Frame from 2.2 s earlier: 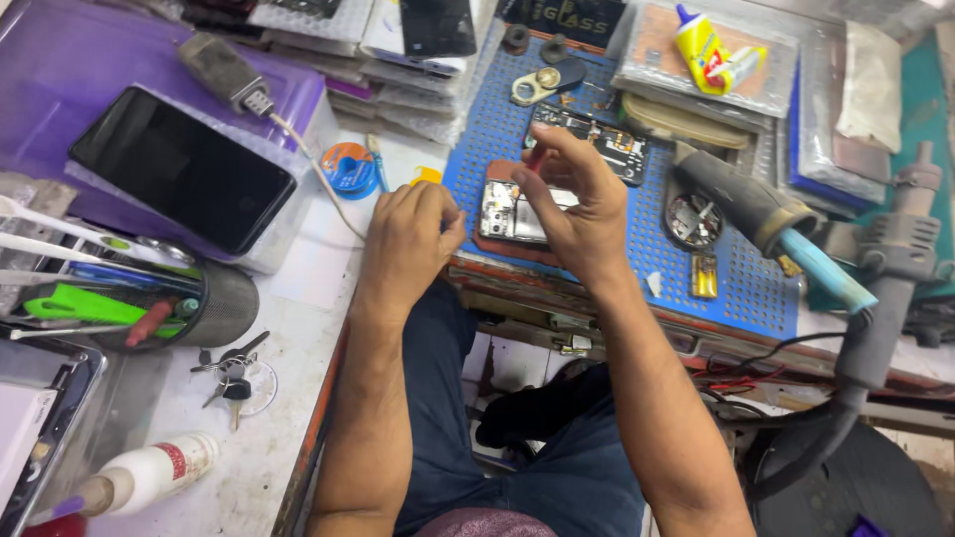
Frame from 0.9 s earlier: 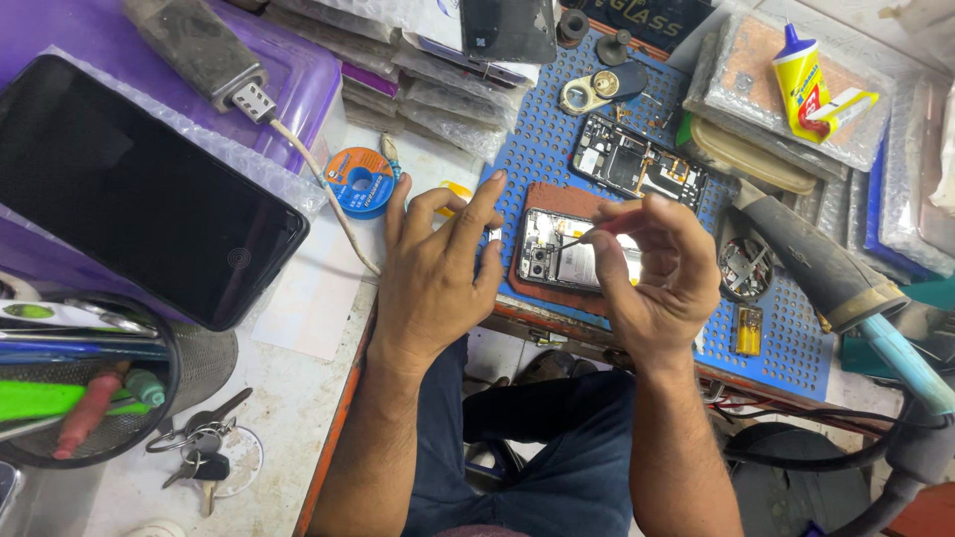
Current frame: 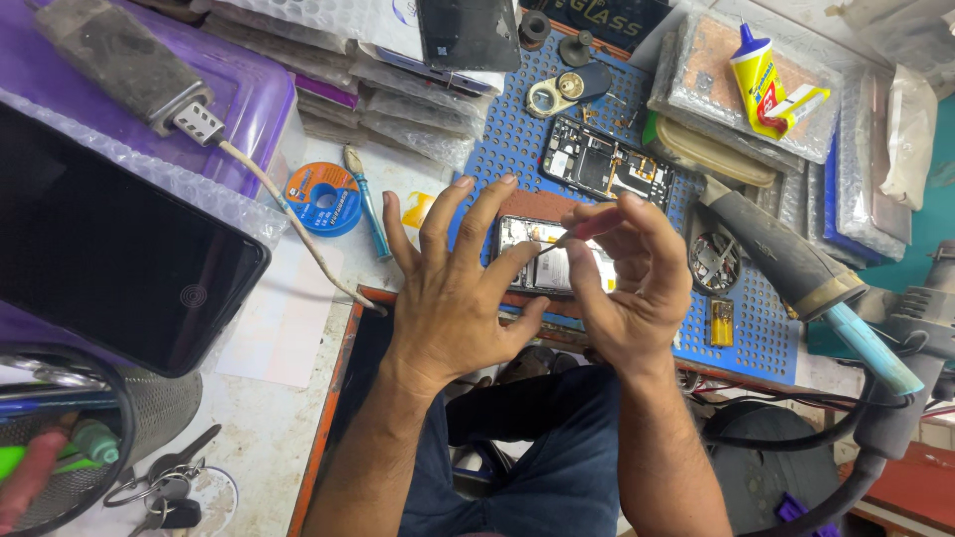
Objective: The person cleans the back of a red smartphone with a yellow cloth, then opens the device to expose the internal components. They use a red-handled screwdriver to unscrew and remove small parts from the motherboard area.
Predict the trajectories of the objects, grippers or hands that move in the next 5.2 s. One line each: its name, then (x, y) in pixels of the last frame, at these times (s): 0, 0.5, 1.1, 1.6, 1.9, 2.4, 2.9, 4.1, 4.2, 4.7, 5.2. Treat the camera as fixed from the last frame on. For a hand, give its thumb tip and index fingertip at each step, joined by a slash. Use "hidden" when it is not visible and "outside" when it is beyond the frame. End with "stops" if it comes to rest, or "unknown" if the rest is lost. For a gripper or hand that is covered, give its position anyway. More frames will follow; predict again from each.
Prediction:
red-handled screwdriver: (582, 230) (579, 234) (586, 237) (612, 225) (606, 230) (588, 203) (589, 200) (584, 202) (592, 204) (568, 206) (571, 192)
left hand: (544, 302)/(533, 256) (542, 302)/(534, 259) (545, 303)/(537, 260) (547, 303)/(529, 241) (517, 262)/(513, 251) (473, 247)/(472, 225) (472, 249)/(475, 230) (487, 338)/(471, 293) (474, 343)/(459, 296) (502, 498)/(484, 441) (505, 277)/(514, 223)
right hand: (561, 248)/(624, 196) (555, 253)/(627, 198) (552, 248)/(626, 205) (598, 239)/(680, 195) (589, 247)/(681, 204) (571, 215)/(646, 165) (568, 216)/(645, 157) (545, 233)/(620, 171) (563, 213)/(625, 160) (532, 231)/(606, 165) (556, 221)/(616, 147)

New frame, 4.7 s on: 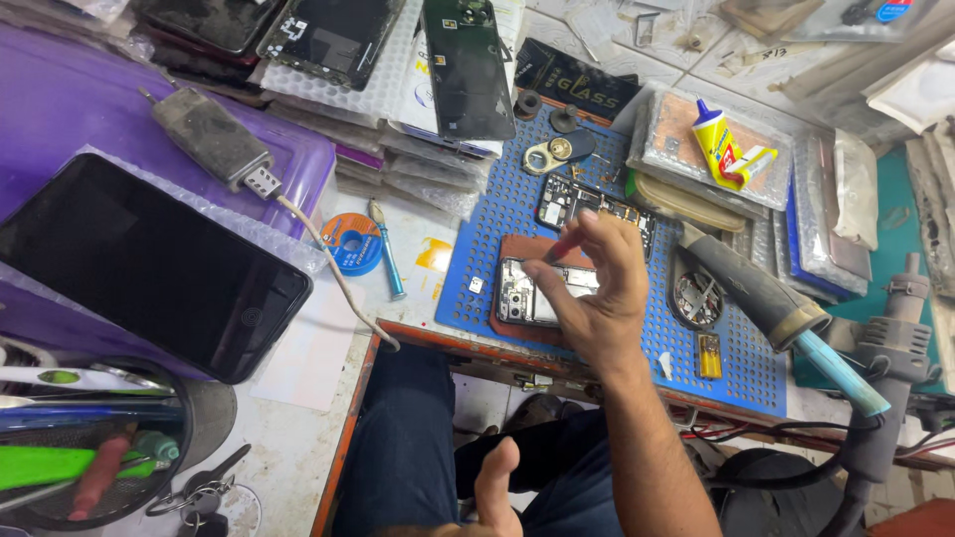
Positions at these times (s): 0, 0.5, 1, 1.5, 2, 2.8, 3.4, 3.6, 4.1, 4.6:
red-handled screwdriver: (558, 251) (561, 239) (571, 247) (572, 244) (576, 246) (585, 248) (571, 251) (564, 250) (529, 252) (522, 250)
left hand: (503, 481)/(488, 432) (507, 313)/(514, 266) (528, 323)/(528, 275) (530, 324)/(535, 279) (530, 324)/(533, 278) (510, 305)/(515, 268) (514, 304)/(507, 278) (507, 288)/(495, 281) (459, 290)/(479, 259) (460, 292)/(481, 262)
right hand: (530, 273)/(587, 216) (550, 264)/(594, 202) (554, 261)/(595, 212) (544, 265)/(593, 208) (565, 268)/(612, 208) (572, 264)/(632, 212) (561, 267)/(622, 213) (549, 267)/(608, 220) (515, 274)/(549, 217) (510, 271)/(532, 212)

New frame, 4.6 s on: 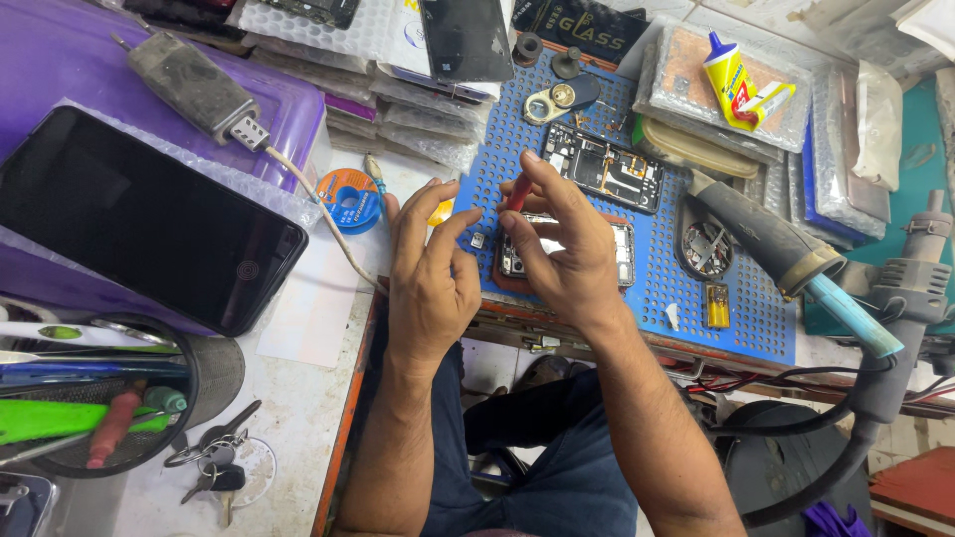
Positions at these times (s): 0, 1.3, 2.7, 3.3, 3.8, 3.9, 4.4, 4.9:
red-handled screwdriver: (516, 197) (562, 225) (550, 236) (538, 246) (544, 240) (543, 240) (540, 244) (522, 244)
left hand: (455, 245)/(475, 212) (479, 253)/(481, 228) (502, 282)/(499, 246) unknown
right hand: (505, 221)/(526, 155) (547, 244)/(605, 183) (536, 261)/(580, 202) (514, 261)/(558, 219) (521, 261)/(567, 212) (520, 262)/(566, 210) (513, 258)/(559, 219) (514, 274)/(547, 222)

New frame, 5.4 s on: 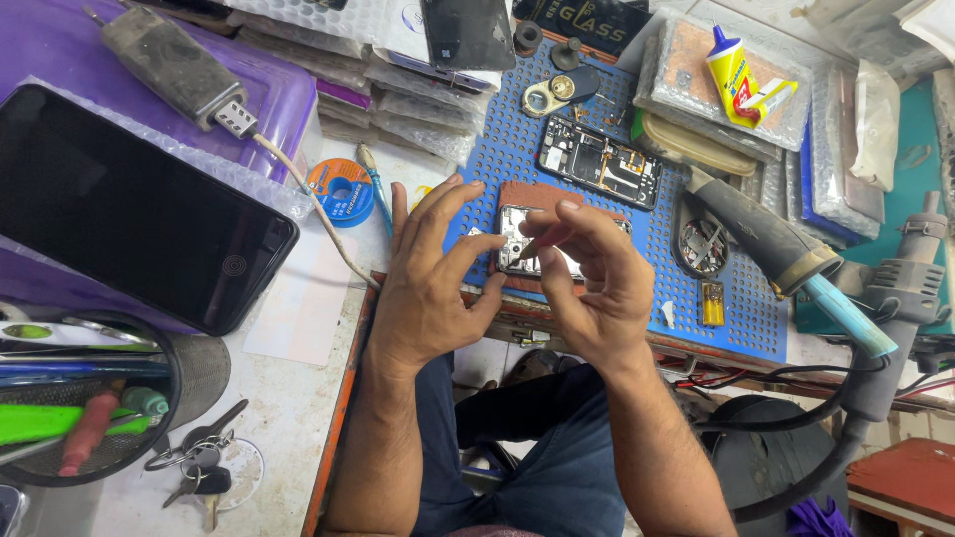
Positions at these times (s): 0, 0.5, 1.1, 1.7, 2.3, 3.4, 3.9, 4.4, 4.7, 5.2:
red-handled screwdriver: (543, 240) (544, 244) (541, 241) (548, 236) (567, 228) (591, 216) (599, 208) (570, 194) (570, 194) (549, 196)
left hand: (500, 276)/(500, 247) (501, 276)/(500, 249) (504, 279)/(498, 226) (504, 282)/(503, 266) (500, 278)/(500, 251) (477, 242)/(478, 224) (504, 282)/(494, 223) (523, 289)/(499, 218) unknown
right hand: (536, 251)/(561, 196) (514, 256)/(564, 205) (514, 267)/(569, 219) (538, 258)/(580, 201) (551, 250)/(614, 187) (578, 230)/(653, 179) (584, 219)/(665, 178) (550, 212)/(616, 158) (550, 211)/(613, 156) (535, 211)/(573, 157)

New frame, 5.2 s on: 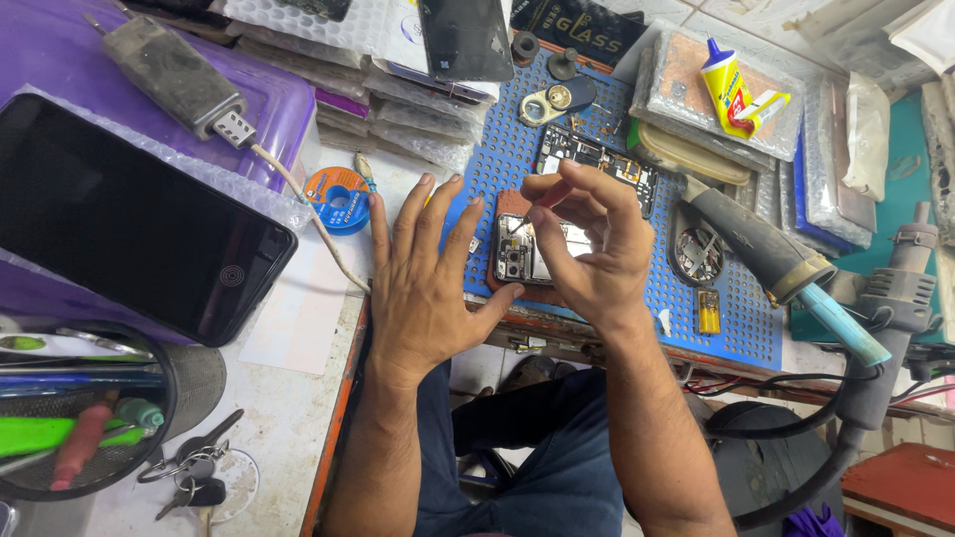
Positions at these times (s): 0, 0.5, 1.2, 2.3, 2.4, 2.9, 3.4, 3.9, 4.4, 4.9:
red-handled screwdriver: (546, 201) (549, 194) (547, 191) (547, 194) (556, 201) (574, 186) (572, 186) (584, 184) (531, 193) (517, 185)
left hand: (517, 291)/(481, 202) (517, 291)/(476, 201) (515, 292)/(477, 202) (520, 291)/(482, 200) (517, 292)/(481, 202) (518, 290)/(482, 201) (515, 285)/(484, 207) (473, 277)/(481, 210) stops
right hand: (532, 216)/(570, 163) (522, 208)/(568, 143) (541, 203)/(584, 135) (518, 225)/(580, 154) (529, 208)/(585, 144) (561, 199)/(627, 137) (556, 200)/(616, 142) (569, 199)/(629, 144) (518, 246)/(512, 221) (516, 248)/(514, 223)

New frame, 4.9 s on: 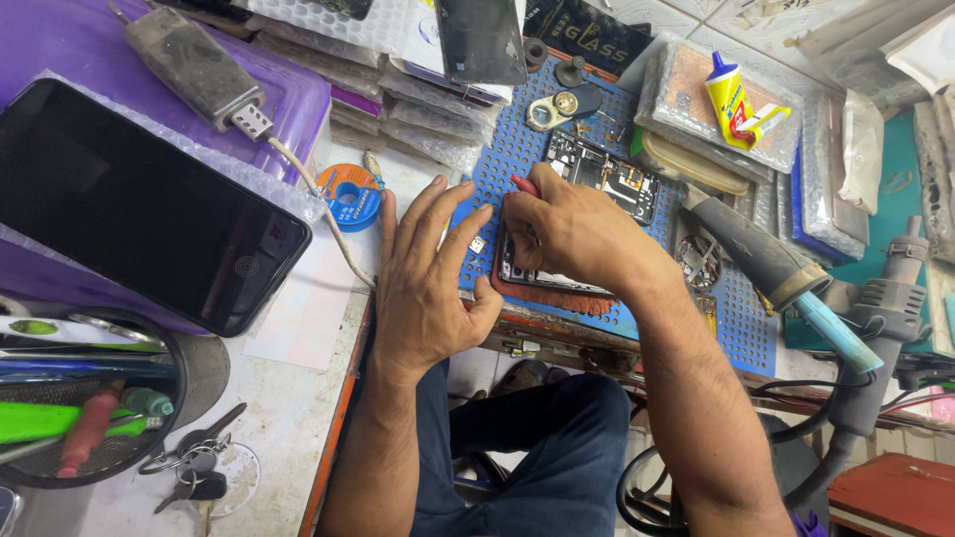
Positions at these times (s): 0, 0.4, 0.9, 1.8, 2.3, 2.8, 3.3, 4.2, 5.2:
red-handled screwdriver: (525, 188) (551, 167) (508, 187) (567, 180) (557, 182) (552, 180) (555, 179) (547, 182) (561, 189)
left hand: (479, 282)/(484, 210) (479, 279)/(480, 205) (479, 278)/(473, 195) (523, 293)/(503, 204) (524, 292)/(506, 199) (524, 292)/(507, 198) (522, 291)/(508, 201) (522, 291)/(504, 202) (545, 306)/(504, 209)
right hand: (522, 250)/(521, 225) (525, 229)/(520, 203) (491, 247)/(493, 221) (564, 188)/(613, 145) (535, 198)/(589, 148) (549, 184)/(578, 137) (534, 201)/(582, 136) (524, 210)/(578, 145) (536, 204)/(589, 147)

